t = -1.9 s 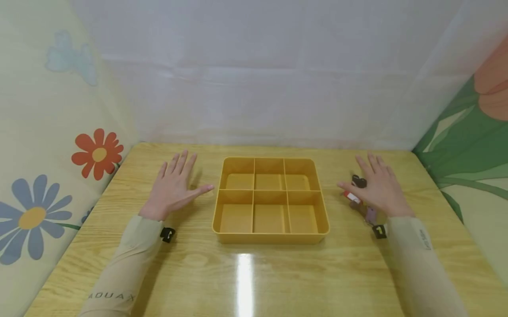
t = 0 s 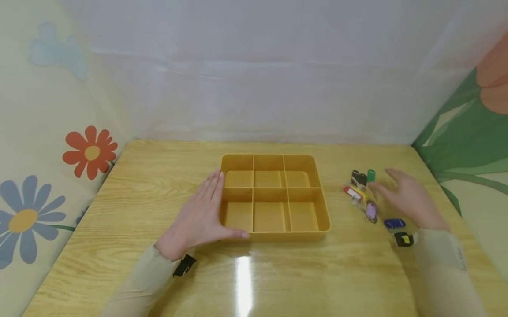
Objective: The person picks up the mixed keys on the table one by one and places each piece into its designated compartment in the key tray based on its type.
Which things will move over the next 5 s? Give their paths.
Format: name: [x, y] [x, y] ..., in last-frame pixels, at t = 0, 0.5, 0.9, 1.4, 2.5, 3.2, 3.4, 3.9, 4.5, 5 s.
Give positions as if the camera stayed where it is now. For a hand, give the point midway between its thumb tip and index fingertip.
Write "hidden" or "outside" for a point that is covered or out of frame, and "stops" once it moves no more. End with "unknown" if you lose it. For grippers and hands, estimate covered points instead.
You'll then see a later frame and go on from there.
yellow six-compartment tray: [271, 196] [274, 202] [276, 209] stops
key with blue tag: [394, 225] [394, 225] [394, 225] [392, 225] [390, 219] [394, 204] [391, 200] [380, 187] [366, 178] [357, 167]
left hand: [225, 203] [226, 210] [227, 218] stops
right hand: [370, 176] [380, 186] [380, 203] [386, 218] [385, 219] [383, 204] [380, 199] [367, 187] [355, 179] [348, 168]

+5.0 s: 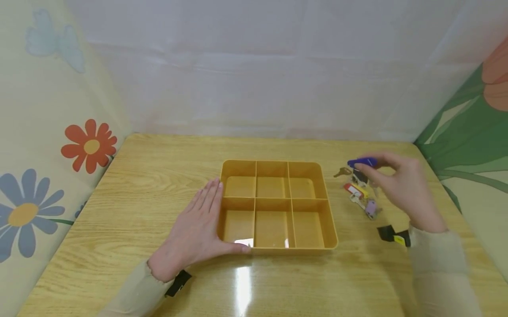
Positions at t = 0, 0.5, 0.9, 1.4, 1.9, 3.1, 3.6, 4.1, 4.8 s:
key with blue tag: [358, 165] [348, 165] [334, 166] [319, 170] [303, 187] stops
right hand: [349, 165] [339, 165] [326, 167] [310, 168] [316, 163] [339, 169] [346, 170] [355, 172] [366, 175]

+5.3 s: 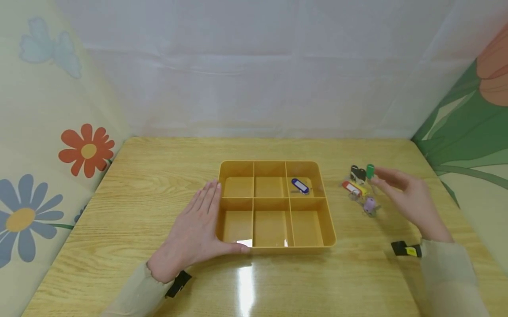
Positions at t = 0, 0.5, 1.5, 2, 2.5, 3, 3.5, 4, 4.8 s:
right hand: [367, 174] [368, 178] [364, 189] [362, 195] [361, 197] [359, 202] [358, 204] [359, 203] [365, 197]

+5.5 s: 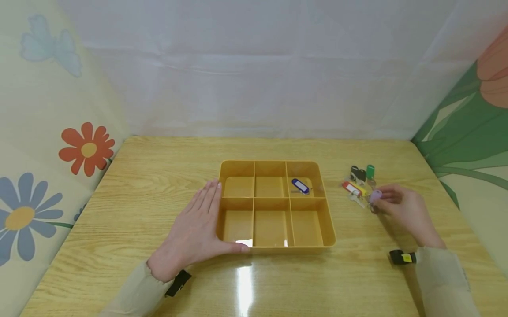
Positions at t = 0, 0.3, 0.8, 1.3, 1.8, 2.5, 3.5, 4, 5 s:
key with lilac tag: [375, 198] [375, 197] [376, 195] [377, 193] [377, 190] [376, 188] [371, 185] [368, 184] [360, 182]
right hand: [366, 195] [367, 195] [368, 193] [368, 191] [369, 189] [368, 185] [362, 183] [360, 183] [351, 184]

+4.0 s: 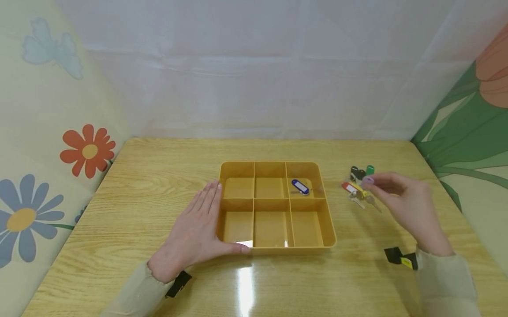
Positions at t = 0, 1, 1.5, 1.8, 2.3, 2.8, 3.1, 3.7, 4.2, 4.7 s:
key with lilac tag: [367, 184] [360, 182] [356, 182] [356, 182] [354, 182] [350, 183] [349, 183] [345, 187] [340, 188] [333, 192]
right hand: [359, 183] [351, 184] [347, 184] [348, 184] [346, 184] [341, 185] [341, 187] [337, 190] [333, 192] [325, 197]

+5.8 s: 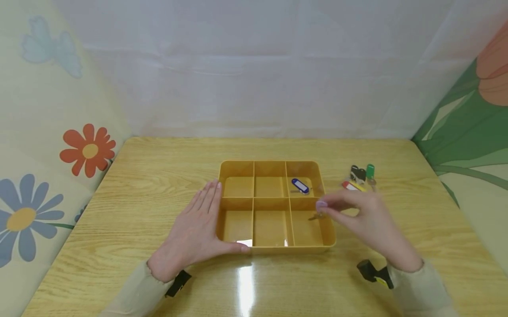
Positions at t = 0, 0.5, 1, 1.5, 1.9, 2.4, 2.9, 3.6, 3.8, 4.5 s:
key with lilac tag: [321, 207] [306, 234] stops
right hand: [312, 209] [310, 208] [318, 197] [330, 188] [336, 185] [343, 182] [349, 179] [354, 176] [355, 174] [356, 172]

